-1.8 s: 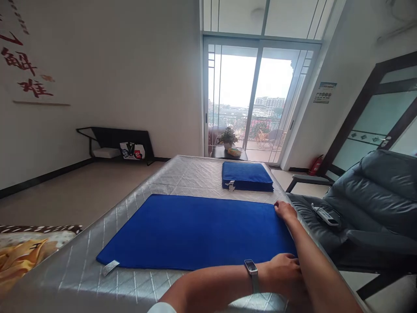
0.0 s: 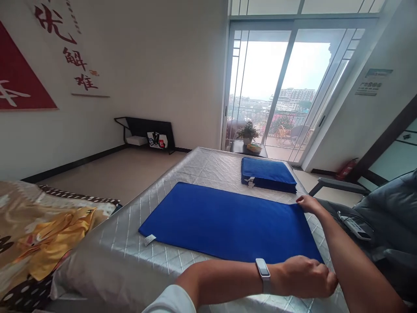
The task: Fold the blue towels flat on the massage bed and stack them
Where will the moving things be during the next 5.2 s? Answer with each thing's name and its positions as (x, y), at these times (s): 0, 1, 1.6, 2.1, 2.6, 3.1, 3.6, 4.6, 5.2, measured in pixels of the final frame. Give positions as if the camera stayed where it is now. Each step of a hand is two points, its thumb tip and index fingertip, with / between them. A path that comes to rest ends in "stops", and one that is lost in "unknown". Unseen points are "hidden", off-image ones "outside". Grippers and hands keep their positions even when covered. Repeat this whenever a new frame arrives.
blue towel with white tag: (227, 223) (194, 218) (197, 220) (194, 217) (208, 189) (237, 185) (239, 172) (251, 173) (287, 183)
left hand: (324, 276)/(321, 279) (140, 224)/(140, 227) (142, 227)/(144, 228) (138, 217)/(140, 218) (163, 164)/(169, 163) (190, 140)/(197, 142) (196, 144)/(201, 146) (211, 153)/(219, 153) (260, 191)/(277, 185)
right hand: (295, 204)/(294, 204) (181, 176)/(177, 176) (180, 182)/(178, 182) (201, 170)/(201, 169) (253, 155)/(252, 152) (285, 153)/(287, 151) (288, 155)/(291, 152) (300, 154)/(308, 148) (313, 156)/(329, 148)

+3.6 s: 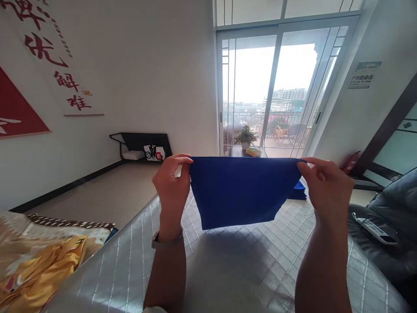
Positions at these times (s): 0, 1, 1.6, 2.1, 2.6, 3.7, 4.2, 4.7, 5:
blue towel with white tag: (241, 190) (258, 191) (304, 203) (361, 179) (240, 241) (245, 236) (243, 236) (252, 278) (245, 269)
left hand: (186, 161)/(193, 163) (204, 171)/(215, 169) (276, 227)/(300, 219) (388, 312)/(416, 301) (196, 255)/(200, 257) (200, 272)/(203, 267) (198, 265)/(199, 273) (162, 237)/(169, 225) (185, 183)/(192, 183)
right hand: (299, 164)/(302, 159) (314, 161)/(323, 154) (332, 162)/(350, 151) (375, 139)/(393, 124) (220, 220)/(214, 211) (284, 229)/(282, 231) (299, 283)/(291, 281) (388, 292)/(373, 266) (318, 208)/(315, 201)

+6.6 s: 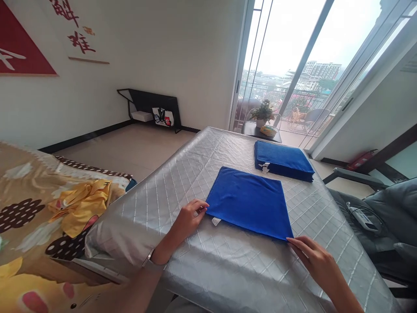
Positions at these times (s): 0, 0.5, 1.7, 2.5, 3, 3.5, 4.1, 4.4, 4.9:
left hand: (206, 208)/(210, 209) (206, 212)/(212, 211) (259, 224)/(251, 203) (222, 214)/(212, 196) (225, 209)/(213, 193) (280, 209)/(271, 195) (224, 195)/(215, 184) stops
right hand: (293, 247)/(285, 242) (278, 228)/(272, 222) (277, 234)/(279, 219) (277, 213)/(278, 202) (272, 205)/(276, 196) (274, 208)/(275, 197) (274, 205)/(276, 197) (274, 204)/(277, 196) (270, 192)/(274, 185)

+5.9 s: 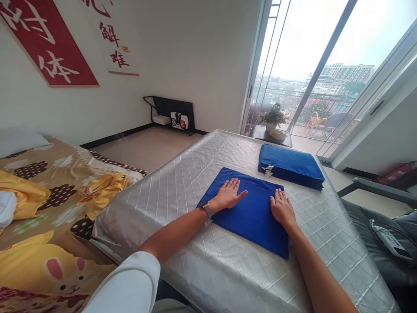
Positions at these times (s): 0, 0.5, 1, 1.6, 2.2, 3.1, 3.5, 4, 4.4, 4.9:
left hand: (247, 192)/(239, 182) (229, 185)/(222, 175) (235, 185)/(227, 175) (273, 191)/(267, 182) (233, 175)/(227, 168) (280, 193)/(275, 186) (244, 178)/(238, 172) (237, 176)/(231, 170) stops

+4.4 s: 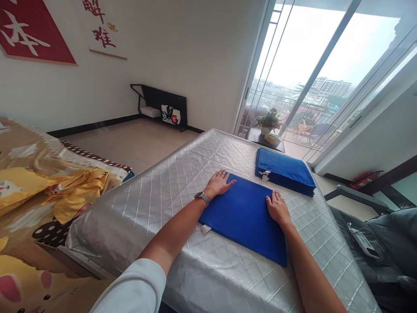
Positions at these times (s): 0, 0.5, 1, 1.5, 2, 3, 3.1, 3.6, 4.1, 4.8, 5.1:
left hand: (236, 181)/(229, 173) (237, 179)/(228, 172) (280, 201)/(276, 193) (242, 184)/(236, 176) unknown

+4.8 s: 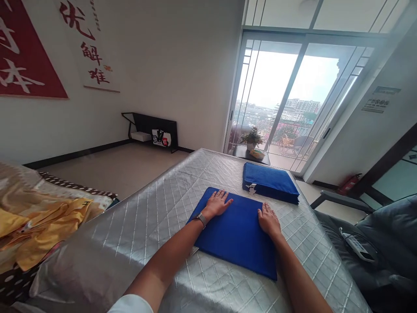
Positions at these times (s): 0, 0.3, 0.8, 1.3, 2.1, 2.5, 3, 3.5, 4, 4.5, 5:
left hand: (232, 200)/(228, 193) (222, 198)/(217, 190) (223, 198)/(217, 190) (223, 198)/(218, 190) (264, 219)/(258, 208) (225, 208)/(220, 197) (220, 206)/(214, 196) (219, 205)/(214, 196) (259, 234)/(254, 218) (214, 219)/(212, 205) (213, 219)/(208, 205)

